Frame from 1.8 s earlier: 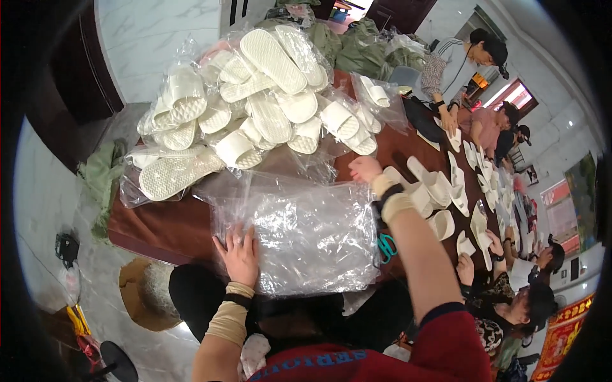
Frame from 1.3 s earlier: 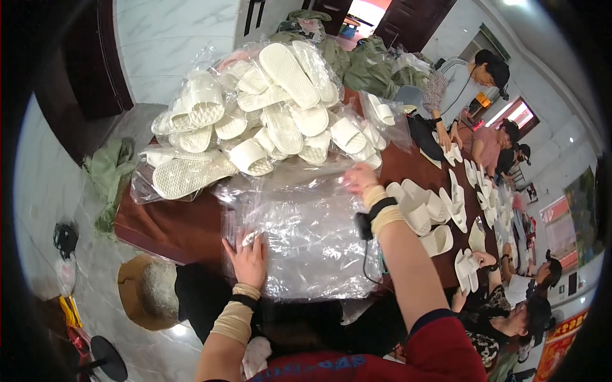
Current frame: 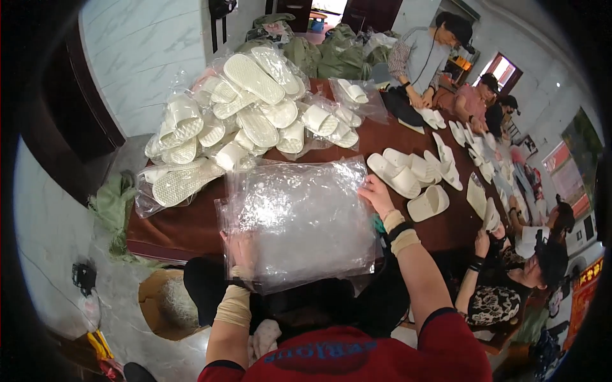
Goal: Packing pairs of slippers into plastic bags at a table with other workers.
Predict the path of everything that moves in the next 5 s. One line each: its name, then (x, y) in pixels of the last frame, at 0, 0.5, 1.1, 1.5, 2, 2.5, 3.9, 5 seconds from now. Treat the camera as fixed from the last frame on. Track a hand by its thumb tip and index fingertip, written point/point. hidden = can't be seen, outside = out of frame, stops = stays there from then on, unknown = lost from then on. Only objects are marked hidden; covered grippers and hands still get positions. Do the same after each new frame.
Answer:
clear plastic bag: (299, 217) (285, 219) (283, 222) (284, 223) (279, 226) (279, 226) hidden hidden
pair of white slippers: (184, 181) (184, 181) (184, 181) (184, 181) (164, 190) (155, 201) (279, 218) (276, 219)
clear plastic bag: (178, 184) (178, 184) (178, 184) (178, 184) (158, 194) (151, 201) (286, 217) hidden
left hand: (254, 240)/(251, 235) (244, 229)/(242, 208) unknown
right hand: (358, 190)/(363, 184) (337, 187)/(343, 176) (311, 221)/(312, 199) (316, 235)/(316, 212) (310, 240)/(306, 217) (314, 238)/(311, 217) (341, 226)/(333, 212) unknown

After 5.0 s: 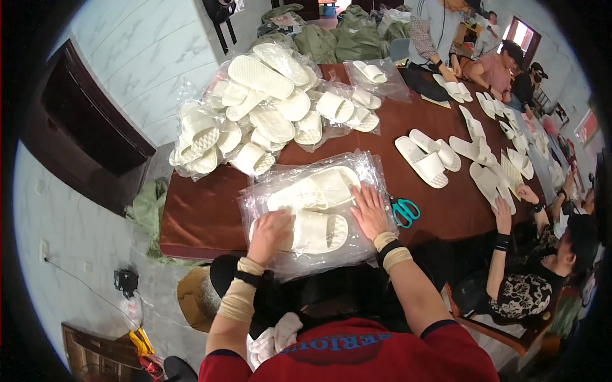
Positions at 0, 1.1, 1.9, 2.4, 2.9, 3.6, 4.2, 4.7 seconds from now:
pair of white slippers: (307, 210) (213, 214) (305, 213) (305, 213) (303, 212) (387, 158) (422, 156) (422, 156)
left hand: (283, 232)/(287, 217) (202, 214)/(209, 204) (330, 238)/(330, 229) (405, 275)/(396, 270) (272, 223)/(268, 209) (274, 229)/(265, 218) (277, 230)/(267, 219) (278, 234)/(267, 222)

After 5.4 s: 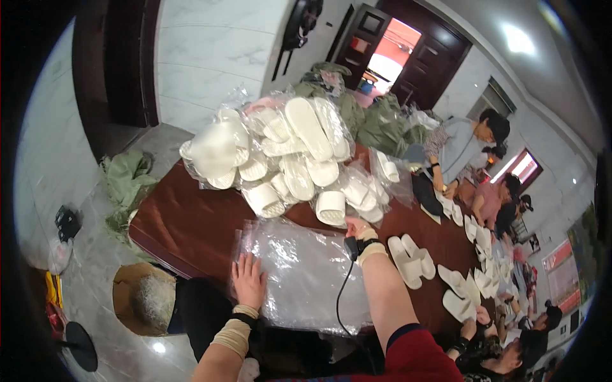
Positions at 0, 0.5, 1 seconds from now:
bagged pair of white slippers: (332, 205) (351, 205) (330, 280)
right hand: (347, 217)/(351, 222) (379, 219)/(376, 219) (372, 298)/(367, 285)

